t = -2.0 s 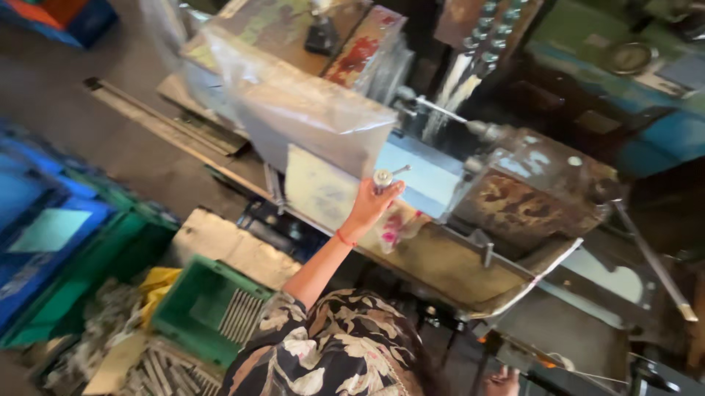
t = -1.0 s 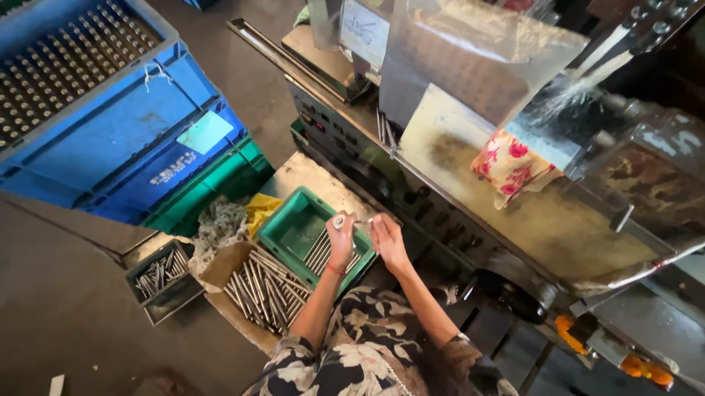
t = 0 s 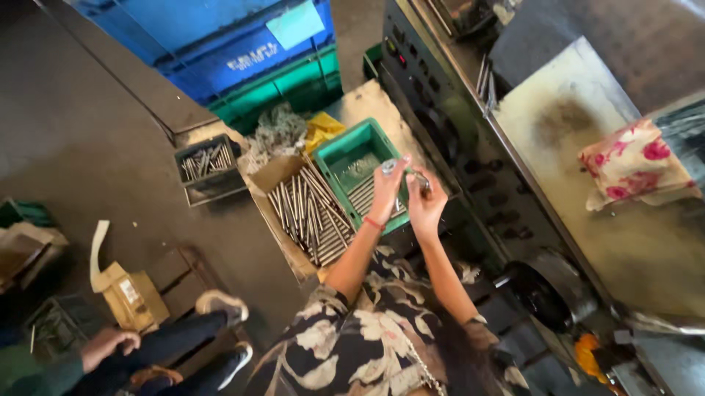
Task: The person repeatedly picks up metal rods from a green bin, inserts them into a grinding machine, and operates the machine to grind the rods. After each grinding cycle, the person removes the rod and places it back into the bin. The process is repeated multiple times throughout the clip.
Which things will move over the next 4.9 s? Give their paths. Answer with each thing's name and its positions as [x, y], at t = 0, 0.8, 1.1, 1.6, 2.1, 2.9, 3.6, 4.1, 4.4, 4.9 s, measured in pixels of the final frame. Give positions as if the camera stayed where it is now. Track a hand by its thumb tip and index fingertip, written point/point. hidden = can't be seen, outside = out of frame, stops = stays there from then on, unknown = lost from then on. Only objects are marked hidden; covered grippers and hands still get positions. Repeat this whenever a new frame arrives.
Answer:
small green plastic bin: [361, 176] [361, 176] [360, 172] [387, 161] [389, 175] stops
cardboard box of metal rods: [306, 217] [306, 217] [306, 217] [306, 217] [306, 217] [305, 219] [301, 234] [289, 234] [299, 224] [302, 225]
ring-shaped steel drive dog: [390, 167] [503, 267] [513, 267] [542, 270] [512, 257] [466, 287] [392, 350] [324, 275] [304, 251] [306, 239]
steel rod: [389, 172] [379, 201] hidden hidden hidden hidden hidden hidden hidden hidden
left hand: [405, 160]/[407, 172] [412, 180]/[402, 181] [429, 182]/[393, 167] [454, 180]/[420, 155] [351, 191]/[347, 178] [336, 256]/[331, 248] [336, 276]/[335, 267] [307, 252]/[311, 236] [274, 188]/[284, 200] [288, 191]/[316, 206]
right hand: [411, 173]/[415, 166] [512, 292]/[515, 290] [510, 293]/[515, 290] [529, 295]/[536, 294] [512, 280]/[516, 276] [478, 296]/[481, 292] [414, 340]/[420, 337] [356, 282]/[361, 279] [341, 264]/[344, 263] [354, 232]/[352, 238]

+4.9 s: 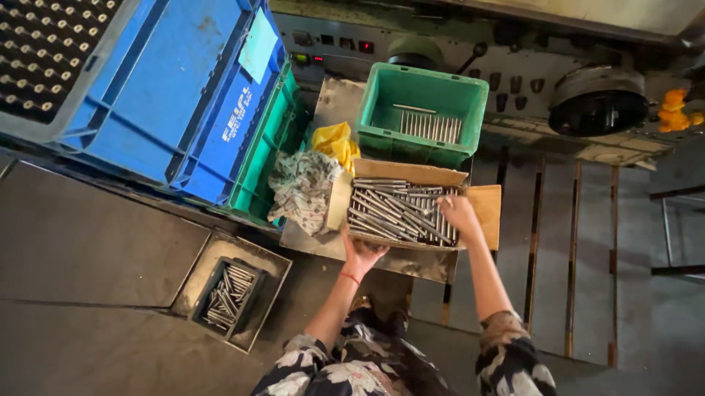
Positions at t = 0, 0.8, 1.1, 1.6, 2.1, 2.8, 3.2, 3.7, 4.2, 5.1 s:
cardboard box of metal rods: [403, 211] [408, 210] [410, 202] [412, 183] [406, 177] stops
ring-shaped steel drive dog: [431, 207] [434, 183] [434, 183] [434, 183] [434, 183] [455, 175] [550, 135] [677, 67] [669, 13] [591, 67]
left hand: [342, 218]/[370, 213] [340, 232]/[361, 217] [349, 226]/[369, 212] [356, 196]/[379, 194] [383, 191]/[374, 174] [426, 178]/[424, 164] [483, 150]/[480, 140] [593, 108]/[570, 122] [574, 83]/[560, 90] [420, 167]/[414, 176]
right hand: [434, 188]/[434, 197] [433, 237]/[426, 234] [437, 229]/[426, 229] [439, 215]/[428, 213] [490, 326]/[485, 315] [581, 329]/[574, 322] [565, 230]/[558, 229] [612, 113]/[598, 125] [600, 68]/[592, 66] [588, 105]/[578, 105]

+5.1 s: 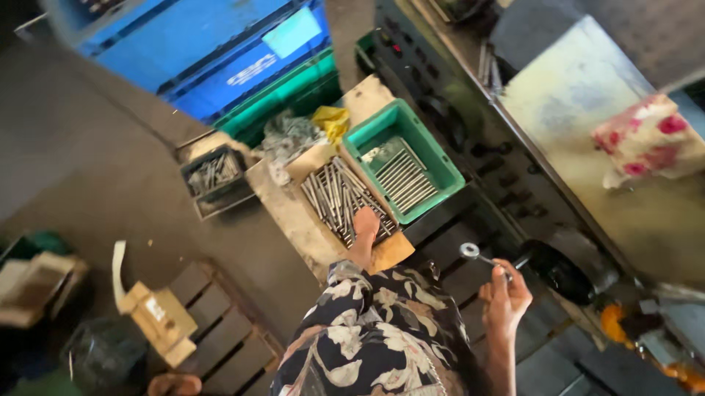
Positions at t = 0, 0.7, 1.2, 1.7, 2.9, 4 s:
ring-shaped steel drive dog: [469, 251] [471, 241] [548, 295] [645, 302] [654, 261] outside
steel rod: [363, 211] [448, 235] [532, 289] [586, 297] [592, 274] outside
left hand: [379, 205]/[372, 208] [447, 237]/[451, 237] [534, 299]/[544, 279] [634, 310]/[623, 300] [634, 274]/[627, 265] outside
right hand: [498, 269]/[495, 262] [488, 263]/[486, 254] [553, 298]/[537, 290] [611, 315]/[620, 315] [605, 301]/[596, 300] outside

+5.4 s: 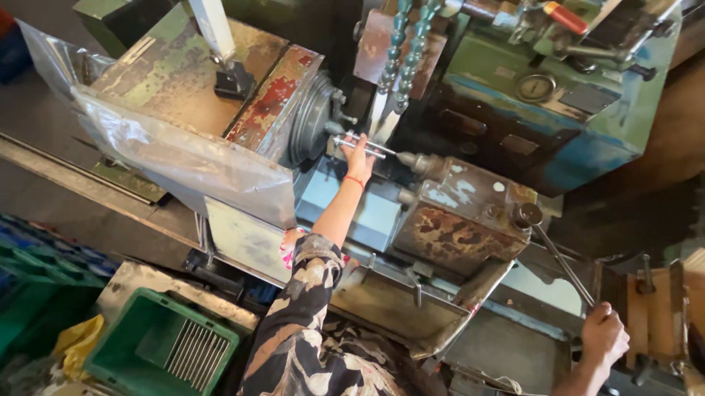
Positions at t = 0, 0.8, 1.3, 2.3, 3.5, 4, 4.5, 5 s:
ring-shaped steel drive dog: [338, 141] [296, 246] [180, 335] [139, 367] [322, 371] [298, 368] [279, 370] [260, 383]
steel rod: [361, 148] [297, 247] [187, 335] [164, 354] [204, 315] [188, 315] [154, 340] [154, 340]
long metal tailstock lever: [567, 271] [575, 284] stops
left hand: [365, 126]/[350, 126] [320, 245]/[317, 243] [216, 314]/[212, 325] [188, 319]/[194, 333] [221, 301]/[224, 301] [197, 324]/[201, 322] [161, 385]/[160, 378] [186, 395]/[185, 373]
right hand: [609, 295]/[603, 311] [477, 375]/[467, 382] [291, 332]/[289, 331] [191, 333]/[193, 326] [363, 381]/[366, 376] [338, 372]/[342, 366] [320, 360]/[325, 354] [298, 370]/[303, 361]

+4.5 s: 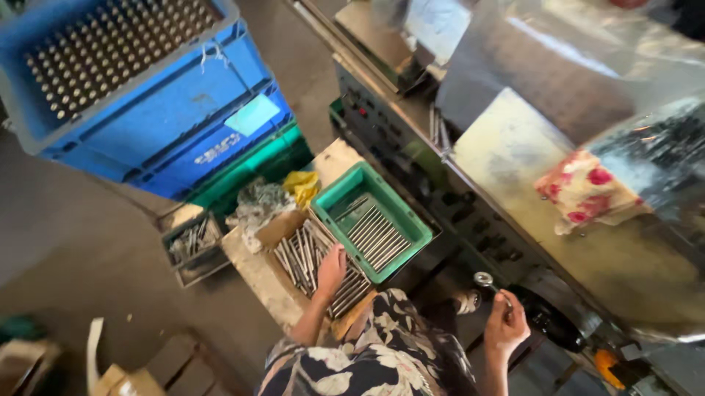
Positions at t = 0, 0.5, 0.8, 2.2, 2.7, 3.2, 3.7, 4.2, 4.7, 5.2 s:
ring-shaped steel drive dog: [484, 279] [461, 278] [466, 274] [479, 301] [496, 264] [499, 270] [510, 286] [525, 289] [625, 260] [653, 113]
steel rod: hidden hidden [339, 257] [466, 297] [470, 288] [482, 281] [479, 307] [489, 310] [581, 278] [652, 146]
left hand: [344, 248]/[343, 243] [353, 266]/[355, 250] [353, 255]/[359, 247] [475, 310]/[487, 298] [511, 276]/[504, 272] [515, 286]/[509, 275] [527, 304]/[523, 293] [538, 304]/[531, 297] [630, 278]/[624, 270] [685, 106]/[665, 107]
right hand: [500, 294]/[504, 291] [476, 291]/[480, 287] [481, 288]/[485, 282] [505, 293]/[484, 311] [531, 298]/[524, 290] [513, 296]/[523, 291] [521, 321]/[520, 311] [529, 333]/[517, 340] [614, 308]/[601, 314] outside

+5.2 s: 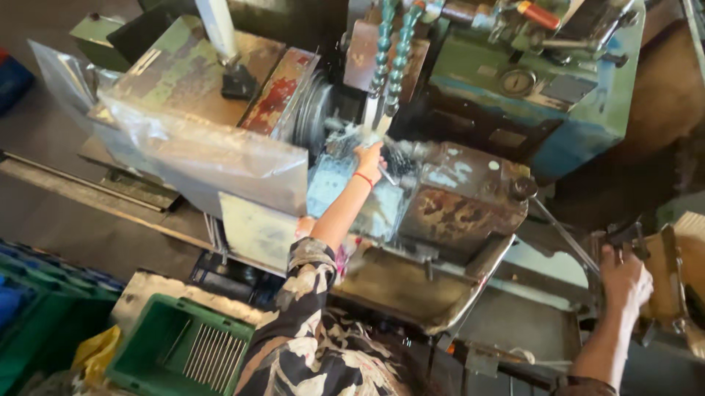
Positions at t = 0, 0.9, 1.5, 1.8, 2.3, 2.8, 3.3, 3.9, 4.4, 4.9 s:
ring-shaped steel drive dog: hidden hidden [352, 139] [360, 134] [350, 139] [342, 141] [340, 139] [334, 191] [248, 290] [199, 348]
ring-shaped steel drive dog: [365, 148] [356, 147] [364, 148] [367, 133] [356, 136] [348, 136] [347, 135] [347, 132] [347, 132] hidden
steel rod: hidden hidden [370, 152] [374, 151] [370, 150] [362, 146] [362, 144] [331, 201] [248, 295] [200, 352]
steel rod: [381, 169] [369, 172] [370, 167] [380, 151] [376, 147] [369, 143] [368, 142] [370, 139] [370, 139] hidden
long metal tailstock lever: [569, 241] [565, 242] [563, 241] [566, 239] [565, 237] [558, 239] [563, 235] [557, 247] [557, 247] hidden
left hand: [384, 134]/[375, 138] [373, 133]/[370, 136] [371, 134]/[367, 133] [383, 130]/[373, 126] [379, 133]/[360, 128] [369, 129]/[349, 126] [365, 127]/[347, 126] [354, 198]/[345, 205] [261, 284]/[252, 288] [216, 328]/[211, 351]
right hand: [601, 238]/[618, 258] [614, 265]/[604, 280] [615, 268]/[604, 281] [621, 267]/[610, 276] [624, 268]/[614, 277] [606, 271]/[601, 289] [610, 270]/[604, 280] [483, 354]/[472, 353] [412, 322]/[405, 300] [235, 332]/[237, 342]

